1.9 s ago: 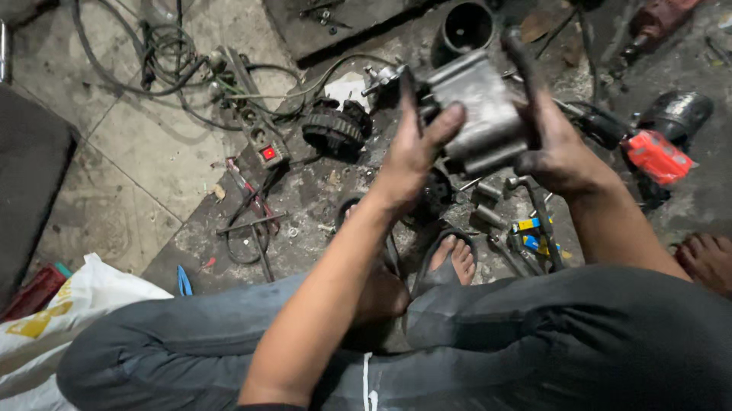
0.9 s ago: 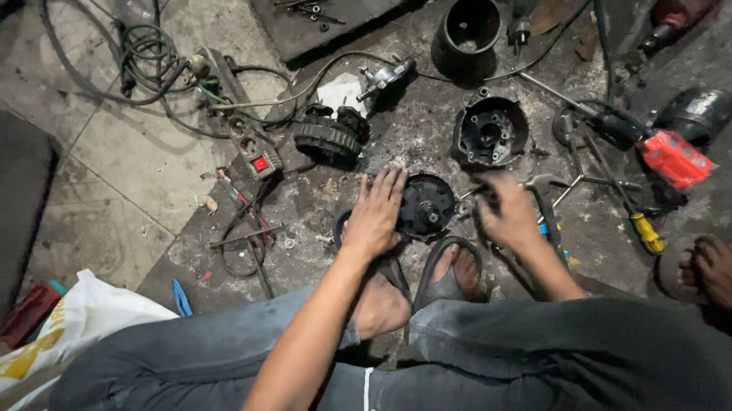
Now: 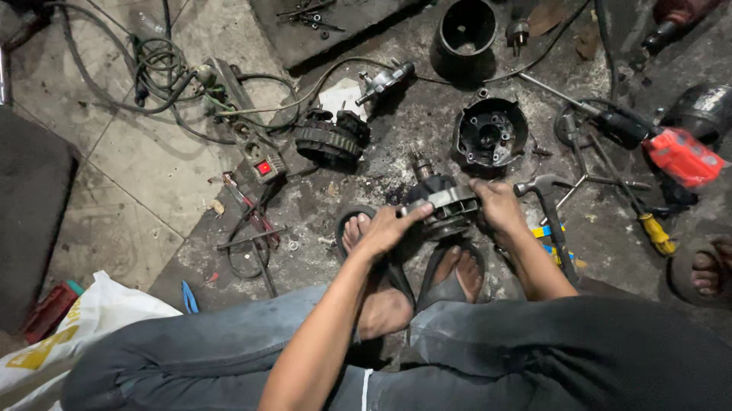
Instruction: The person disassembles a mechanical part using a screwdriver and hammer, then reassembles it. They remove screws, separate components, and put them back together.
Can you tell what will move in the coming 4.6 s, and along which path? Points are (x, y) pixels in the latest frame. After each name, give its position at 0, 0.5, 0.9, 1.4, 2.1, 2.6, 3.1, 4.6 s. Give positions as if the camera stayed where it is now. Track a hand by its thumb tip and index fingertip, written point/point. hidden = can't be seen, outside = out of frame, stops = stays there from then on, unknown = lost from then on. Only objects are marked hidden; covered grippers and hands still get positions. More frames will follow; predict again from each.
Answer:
alternator rotor with front cover and pulley: (441, 205) (436, 202) (428, 198) (429, 195) (445, 198) (447, 193) (459, 199) (460, 201)
left hand: (427, 213)/(412, 223) (411, 190)/(407, 208) (385, 179)/(411, 189) (386, 179)/(411, 198) (412, 198)/(408, 221) (434, 214)/(424, 229) (453, 224)/(430, 224) (454, 226)/(433, 231)
right hand: (473, 182)/(467, 196) (470, 174)/(471, 200) (469, 160)/(483, 193) (466, 163)/(471, 186) (473, 169)/(463, 185) (475, 202)/(490, 175) (482, 221)/(494, 197) (505, 201)/(479, 206)

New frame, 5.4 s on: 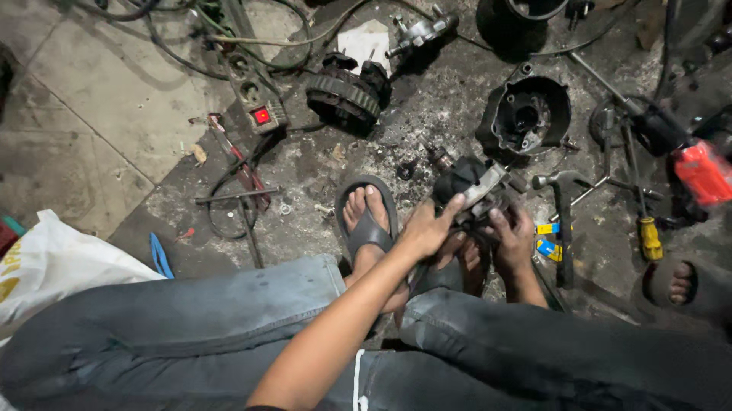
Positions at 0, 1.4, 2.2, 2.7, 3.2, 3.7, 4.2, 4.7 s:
alternator rotor with front cover and pulley: (476, 192) (462, 225) (462, 227) (463, 228) (465, 230) (464, 226) (461, 222) (467, 219)
left hand: (462, 197)/(442, 198) (423, 216)/(410, 212) (435, 197)/(421, 229) (428, 198)/(439, 210) (426, 198)/(436, 215) (421, 197)/(433, 214) (418, 211)/(411, 204) (470, 227)/(427, 208)
right hand: (494, 212)/(496, 199) (457, 264)/(496, 229) (451, 272)/(501, 242) (456, 276)/(506, 244) (459, 274)/(504, 244) (464, 266)/(501, 234) (463, 264)/(498, 228) (498, 256)/(491, 242)

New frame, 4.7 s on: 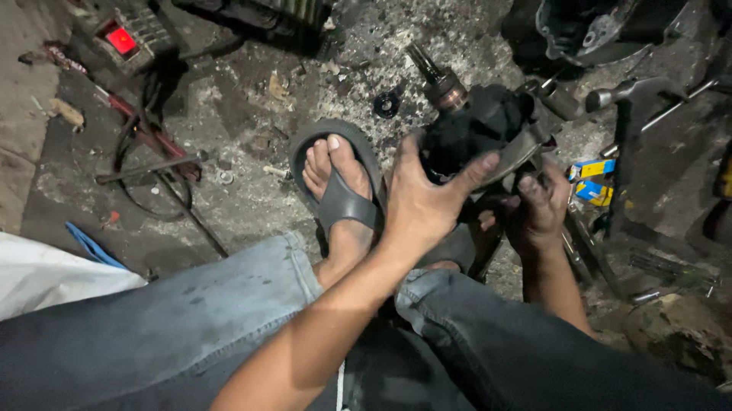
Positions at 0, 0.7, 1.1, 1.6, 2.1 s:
left hand: (492, 163)/(431, 130) (483, 182)/(457, 106) (489, 181)/(456, 92) (470, 186)/(427, 114) (469, 188)/(428, 113)
right hand: (526, 186)/(515, 162) (528, 178)/(503, 162) (525, 180)/(503, 164) (524, 181)/(498, 170) (523, 182)/(496, 167)

